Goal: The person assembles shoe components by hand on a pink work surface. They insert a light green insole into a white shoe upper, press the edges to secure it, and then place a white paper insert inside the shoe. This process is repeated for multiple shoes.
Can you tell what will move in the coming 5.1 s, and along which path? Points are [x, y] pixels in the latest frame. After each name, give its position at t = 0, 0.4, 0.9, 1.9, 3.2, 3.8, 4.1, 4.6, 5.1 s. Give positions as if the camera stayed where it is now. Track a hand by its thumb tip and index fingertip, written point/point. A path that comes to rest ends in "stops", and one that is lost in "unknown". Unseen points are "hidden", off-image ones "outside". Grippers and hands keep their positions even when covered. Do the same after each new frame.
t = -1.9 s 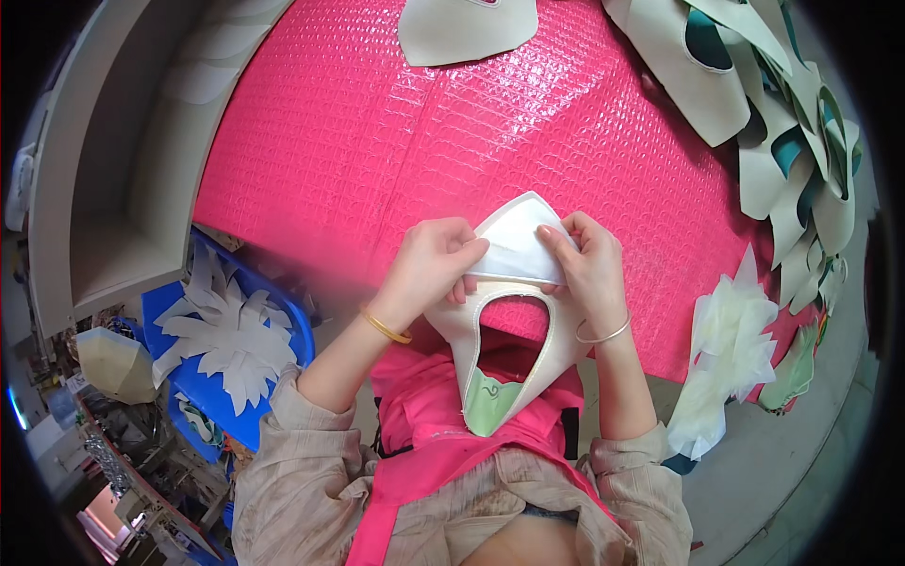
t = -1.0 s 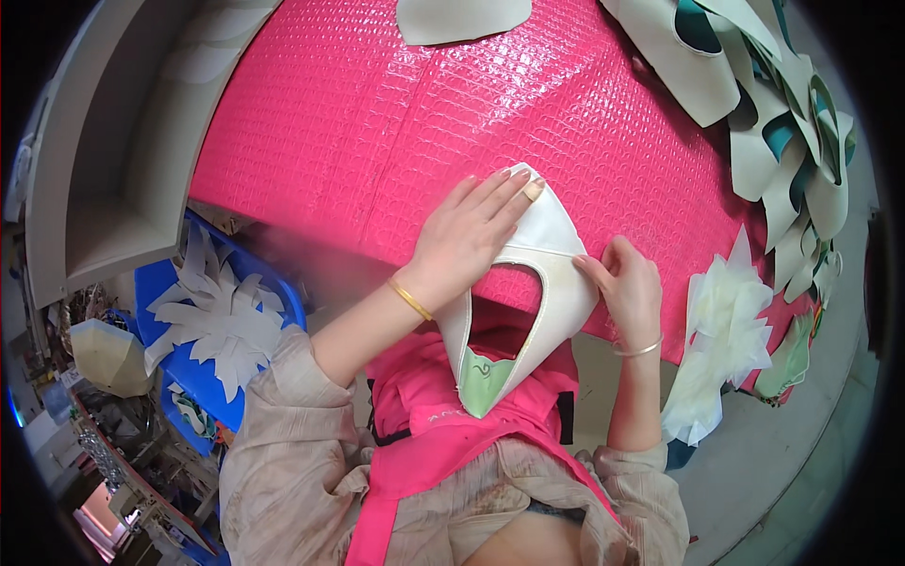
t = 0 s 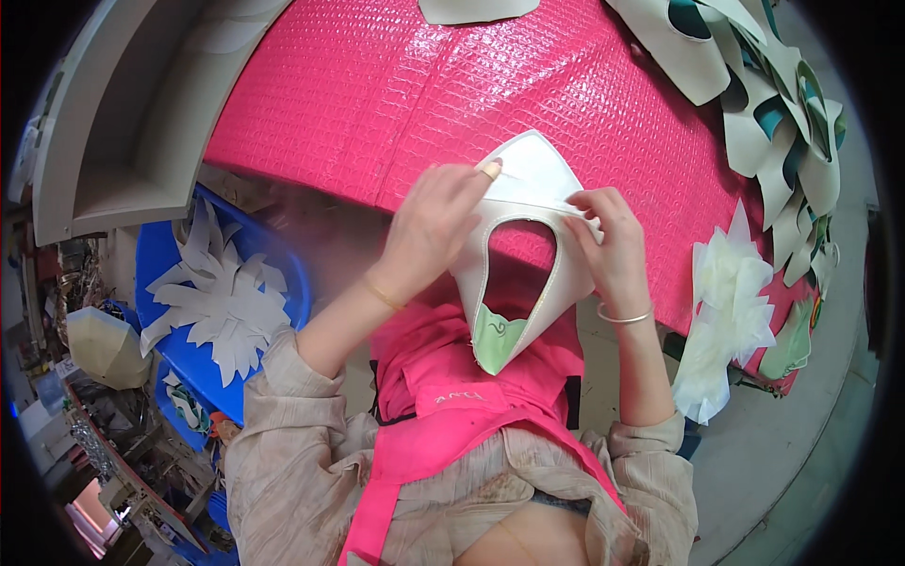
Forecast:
white shoe upper with green and teal inside: [523, 233] [534, 244] [535, 244] [516, 250] [538, 262] [559, 282] [558, 131] [576, 119] [574, 78]
white triangular toe stiffener: [530, 173] [534, 173] [534, 171] [531, 168] [517, 175] [525, 200] [556, 143] [592, 72] [548, 37]
left hand: [467, 207]/[495, 160] [527, 221]/[539, 155] [528, 226]/[545, 151] [500, 223]/[503, 132] [549, 247]/[573, 223] [495, 250]/[560, 193] [522, 64]/[559, 40] [575, 59]/[609, 47] [428, 110]/[450, 84]
right hand: [575, 220]/[580, 206] [562, 215]/[565, 210] [565, 214]/[565, 208] [539, 212]/[536, 205] [615, 384]/[609, 382] [561, 327]/[550, 298] [618, 254]/[621, 227] [595, 416]/[593, 410] [616, 296]/[617, 283]

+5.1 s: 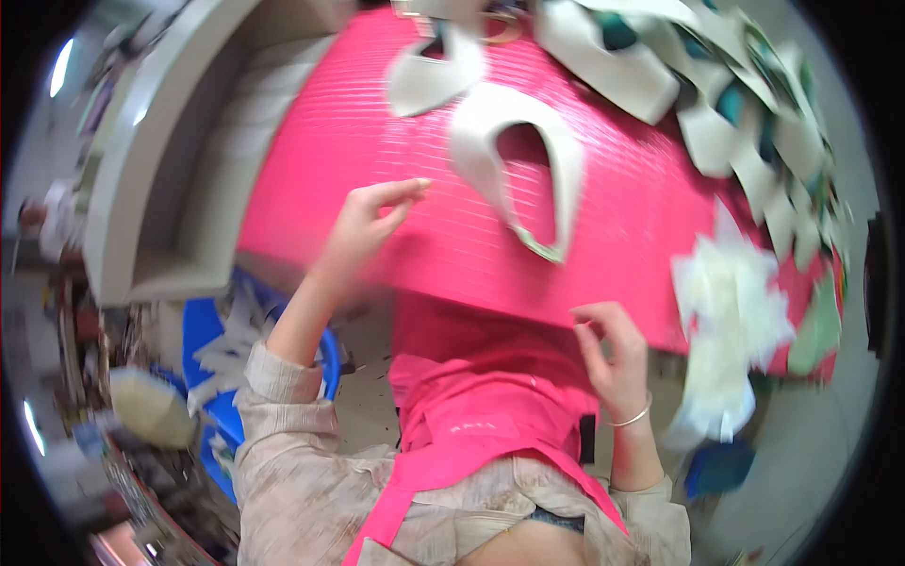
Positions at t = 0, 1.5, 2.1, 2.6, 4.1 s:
white shoe upper with green and teal inside: [520, 149] [520, 149] [520, 142] [563, 126] [618, 122]
white triangular toe stiffener: [498, 103] [498, 103] [488, 103] [542, 96] hidden
white curved heel stiffener: hidden [201, 159] [725, 271] [623, 162] [666, 51]
left hand: [401, 199]/[415, 173] [162, 85]/[183, 96] [569, 240]/[537, 222] [525, 136]/[581, 163] [624, 5]/[634, 50]
right hand: [586, 330]/[584, 318] [271, 197]/[262, 106] [744, 264]/[738, 232] [624, 189]/[650, 136] [588, 167]/[654, 136]

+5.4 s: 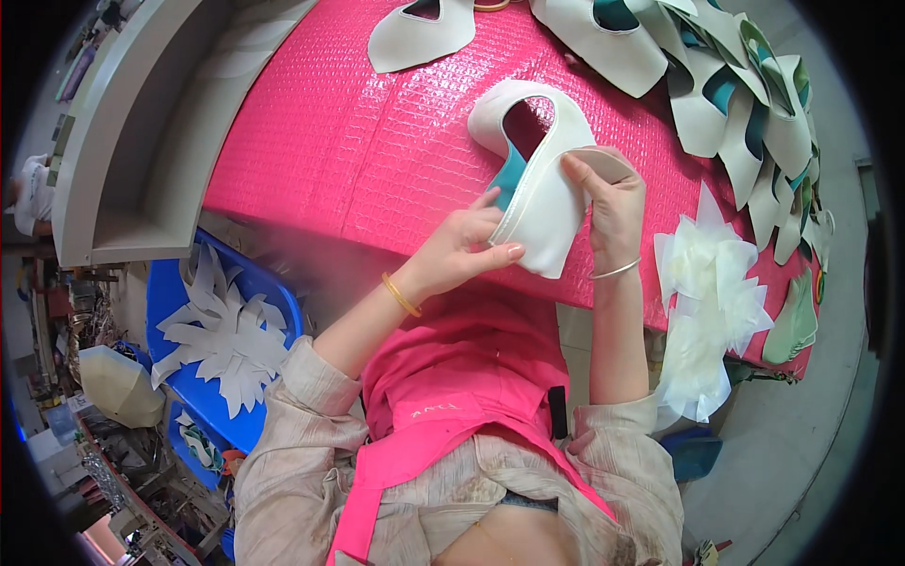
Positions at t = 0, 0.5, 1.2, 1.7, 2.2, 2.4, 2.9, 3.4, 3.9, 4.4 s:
white shoe upper with green and teal inside: [537, 177] [545, 155] [555, 137] [531, 126] [549, 109] [548, 122] [531, 125] [554, 157] [501, 94] [491, 142]
white triangular toe stiffener: [506, 93] [517, 74] hidden hidden hidden hidden hidden hidden hidden hidden
white curved heel stiffener: [573, 198] [547, 222] [548, 173] [529, 138] [549, 130] [540, 142] [562, 161] [564, 161] [466, 103] hidden
left hand: [523, 256]/[527, 247] [544, 230]/[532, 162] [517, 162]/[527, 165] [472, 81]/[515, 95] [494, 84]/[521, 101] [488, 82]/[518, 104] [587, 252]/[587, 237] [526, 199]/[537, 184] [494, 148]/[410, 108] [456, 107]/[456, 129]
right hand: [567, 160]/[573, 151] [587, 161]/[576, 154] [575, 123]/[568, 119] [551, 185]/[535, 178] [537, 184]/[532, 171] [547, 190]/[531, 182] [628, 142]/[589, 184] [561, 205]/[545, 161] [471, 154]/[482, 138] [523, 63]/[532, 71]

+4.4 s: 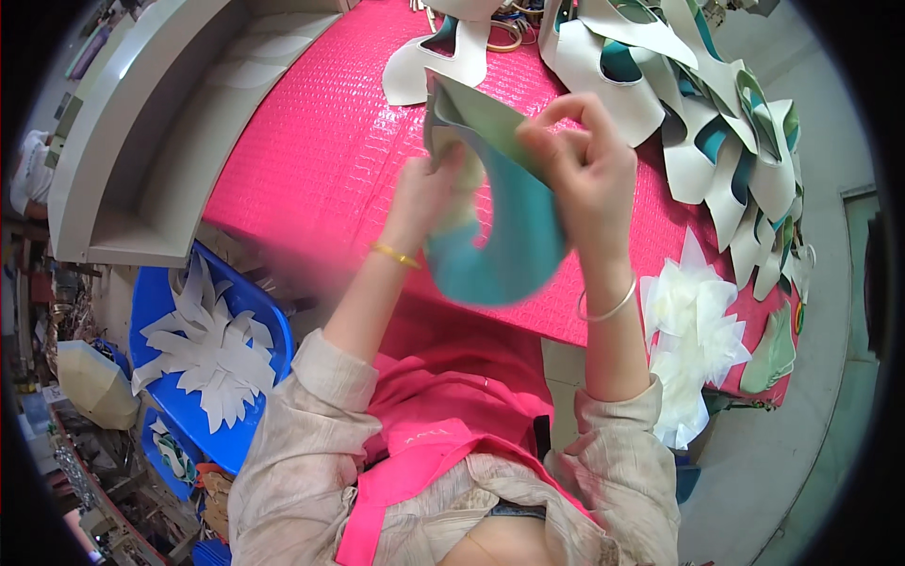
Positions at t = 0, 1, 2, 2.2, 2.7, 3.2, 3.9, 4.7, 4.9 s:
white shoe upper with green and teal inside: [502, 191] [590, 174] [538, 186] [545, 210] [489, 198] [508, 201] [504, 216] [473, 190] [469, 189]
left hand: [468, 151]/[464, 171] [529, 104]/[585, 105] [489, 236]/[542, 210] [474, 222]/[519, 199] [522, 263]/[519, 207] [510, 243]/[519, 229] [488, 267]/[492, 254] [499, 233]/[472, 231] [494, 236]/[479, 224]
right hand: [541, 120]/[547, 126] [713, 129]/[668, 111] [566, 101]/[563, 116] [564, 153]/[587, 157] [496, 162]/[473, 130] [578, 232]/[572, 224] [548, 259]/[532, 245] [522, 234]/[529, 216] [523, 236]/[526, 217]

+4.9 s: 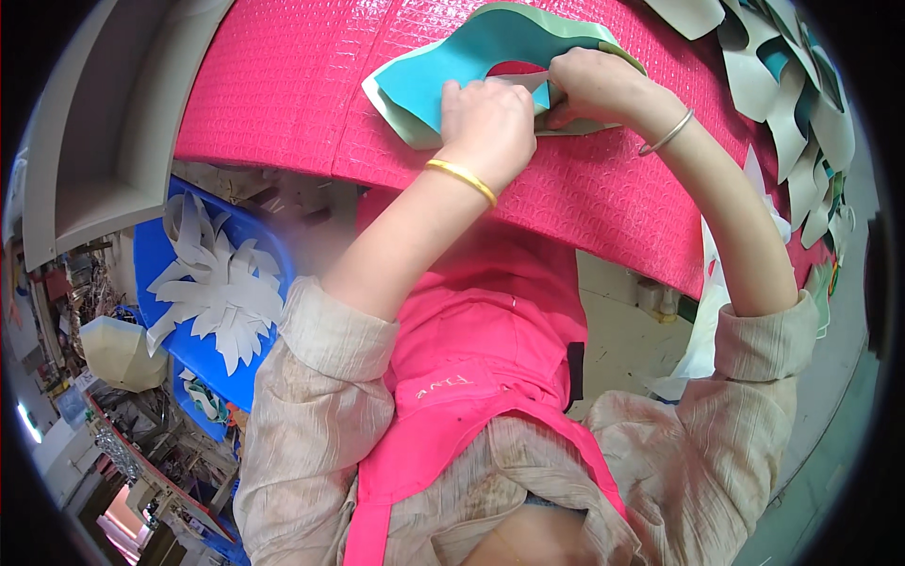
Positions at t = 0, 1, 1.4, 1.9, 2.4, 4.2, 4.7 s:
white shoe upper with green and teal inside: [488, 68] [502, 76] [509, 75] [532, 68] [652, 59] [566, 89] [571, 82]
left hand: [523, 124]/[503, 110] [566, 169]/[573, 133] [580, 165]/[585, 128] [613, 160]/[613, 123] [616, 149]/[610, 146] [511, 206]/[524, 172] [546, 207]/[558, 166]
right hand: [561, 125]/[563, 104] [582, 109]/[568, 91] [598, 109]/[577, 92] [620, 99]/[615, 82] [685, 121]/[676, 114] [562, 139]/[553, 116] [576, 145]/[570, 119]

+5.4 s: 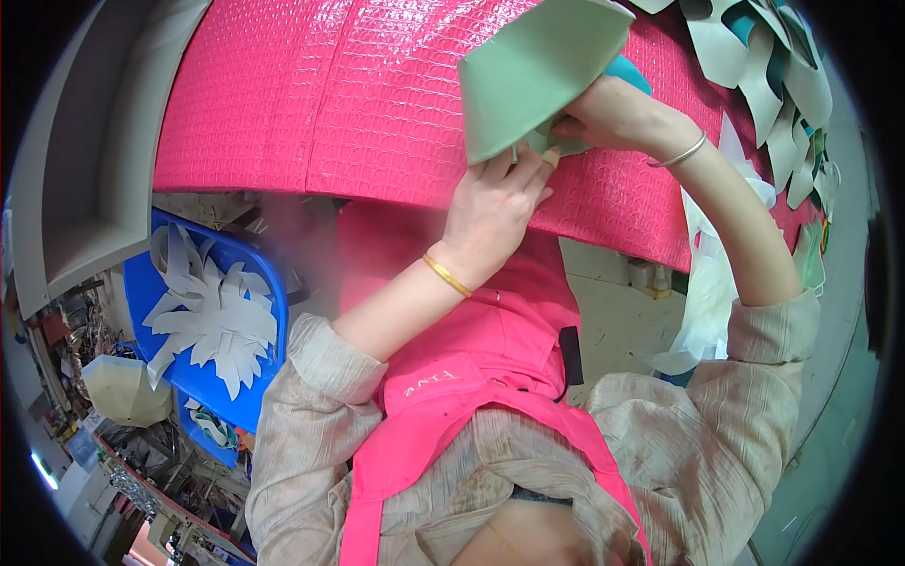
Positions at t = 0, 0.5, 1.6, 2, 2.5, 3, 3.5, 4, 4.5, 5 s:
white shoe upper with green and teal inside: [544, 78] [560, 71] [587, 74] [582, 71] [528, 107] [543, 101] [600, 70] [606, 133] [501, 94] [538, 125]
left hand: [537, 195]/[548, 154] [573, 187]/[575, 147] [615, 170]/[605, 133] [498, 196]/[493, 161] [501, 211]/[517, 175] [581, 222]/[587, 175] [553, 200]/[554, 167] [519, 217]/[530, 175] [414, 190]/[347, 124] [513, 20]/[474, 27]
right hand: [564, 132]/[551, 106] [587, 121]/[578, 101] [601, 101]/[586, 80] [530, 191]/[518, 130] [619, 200]/[619, 189] [625, 209]/[622, 192] [617, 199]/[598, 164] [581, 230]/[580, 178] [540, 105]/[547, 66] [572, 149]/[564, 128]

